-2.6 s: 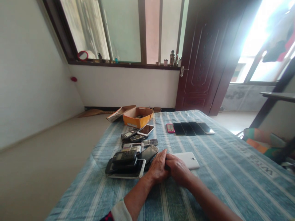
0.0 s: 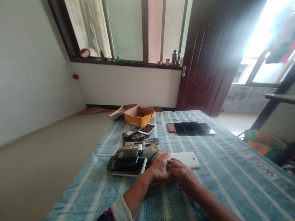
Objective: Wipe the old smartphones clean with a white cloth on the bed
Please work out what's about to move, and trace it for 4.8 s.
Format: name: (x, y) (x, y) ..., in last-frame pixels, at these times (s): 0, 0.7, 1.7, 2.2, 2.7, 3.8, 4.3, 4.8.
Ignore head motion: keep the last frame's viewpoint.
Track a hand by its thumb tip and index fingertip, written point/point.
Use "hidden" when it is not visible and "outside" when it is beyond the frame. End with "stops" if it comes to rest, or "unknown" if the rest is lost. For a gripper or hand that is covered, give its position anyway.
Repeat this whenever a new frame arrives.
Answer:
small white cloth: (170, 166) (170, 165) (172, 155) (171, 157) (185, 152) (187, 152) (192, 151) (190, 151)
left hand: (174, 181)/(171, 152) (176, 177)/(171, 152) (174, 170)/(170, 152) stops
right hand: (172, 172)/(166, 178) (169, 165)/(163, 164) (175, 154)/(172, 157) (173, 154)/(171, 157) (188, 153)/(185, 156) (191, 152)/(188, 155) (195, 153)/(192, 155) (194, 152)/(191, 154)

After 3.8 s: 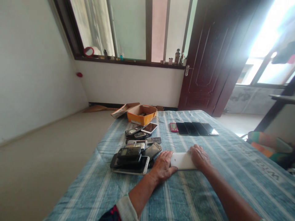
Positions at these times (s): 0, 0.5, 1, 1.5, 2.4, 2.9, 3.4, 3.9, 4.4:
small white cloth: (190, 152) (195, 151) (193, 151) (191, 150) (191, 150) (191, 149) (197, 156) (199, 160) (193, 159)
right hand: (194, 152)/(191, 155) (198, 153)/(194, 155) (196, 152)/(193, 154) (194, 151)/(192, 154) (194, 150)/(193, 153) (194, 150)/(193, 152) (200, 158)/(198, 159) (204, 164)/(200, 164) (195, 160)/(191, 161)

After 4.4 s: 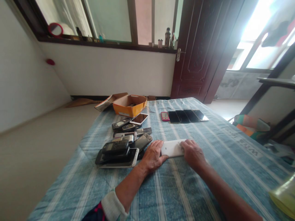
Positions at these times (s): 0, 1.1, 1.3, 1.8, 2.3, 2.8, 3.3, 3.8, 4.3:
small white cloth: (182, 147) (178, 149) (169, 153) (163, 153) (163, 151) (164, 152) (167, 157) (166, 157) (164, 155)
left hand: (167, 157)/(166, 143) (167, 157)/(165, 143) (167, 156)/(166, 143) (167, 160)/(166, 144) (164, 156)/(166, 149) (163, 154)/(165, 154) (163, 149)/(165, 154) (160, 153)/(166, 146) (162, 151)/(166, 143)
right hand: (185, 148)/(181, 149) (182, 150)/(177, 151) (173, 155)/(171, 158) (166, 156)/(165, 159) (168, 156)/(166, 159) (168, 156)/(166, 159) (170, 157)/(168, 161) (168, 158)/(167, 161) (166, 158)/(167, 161)

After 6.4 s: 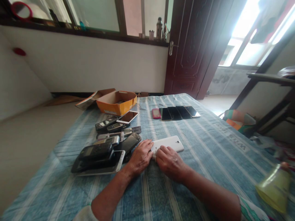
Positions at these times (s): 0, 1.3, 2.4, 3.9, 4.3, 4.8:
small white cloth: (155, 155) (168, 154) (181, 146) (181, 143) stops
left hand: (151, 152)/(156, 144) (151, 153)/(156, 144) (152, 153)/(156, 144) (156, 160)/(156, 144) stops
right hand: (158, 159)/(159, 162) (170, 156)/(172, 159) (184, 146)/(180, 148) (185, 144)/(182, 146) stops

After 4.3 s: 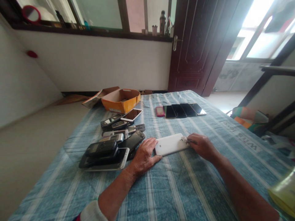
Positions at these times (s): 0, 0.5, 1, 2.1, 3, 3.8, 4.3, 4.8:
small white cloth: (185, 141) (185, 141) (187, 136) (183, 138) (171, 150) (159, 148) (176, 135) (165, 142)
left hand: (160, 157)/(160, 142) (160, 156)/(160, 144) (162, 152)/(162, 145) (166, 157)/(163, 147) (166, 160)/(161, 144) (164, 158)/(159, 138) stops
right hand: (189, 142)/(187, 144) (189, 142)/(186, 145) (188, 139)/(185, 138) (189, 141)/(181, 143) (176, 149)/(168, 144) (161, 144)/(155, 145) (178, 133)/(173, 133) (168, 141)/(163, 142)

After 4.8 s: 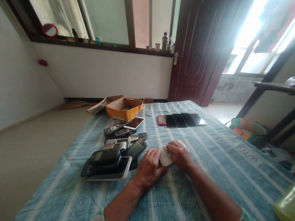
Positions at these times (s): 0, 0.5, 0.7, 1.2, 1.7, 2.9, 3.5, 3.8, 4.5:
small white cloth: (168, 151) (166, 152) (162, 158) (161, 159) (164, 155) (170, 150) (162, 161) (163, 162) (177, 147)
left hand: (167, 167)/(164, 152) (166, 168)/(163, 151) (169, 168)/(162, 149) (166, 167)/(161, 148) (166, 169)/(162, 150) (165, 167)/(162, 150) (165, 166)/(163, 154) (165, 167)/(163, 156) (161, 171)/(161, 155)
right hand: (171, 150)/(165, 151) (169, 151)/(164, 152) (165, 155)/(161, 157) (164, 159)/(161, 163) (168, 153)/(163, 156) (173, 151)/(169, 151) (168, 164)/(163, 166) (167, 164)/(162, 164) (181, 149)/(177, 149)

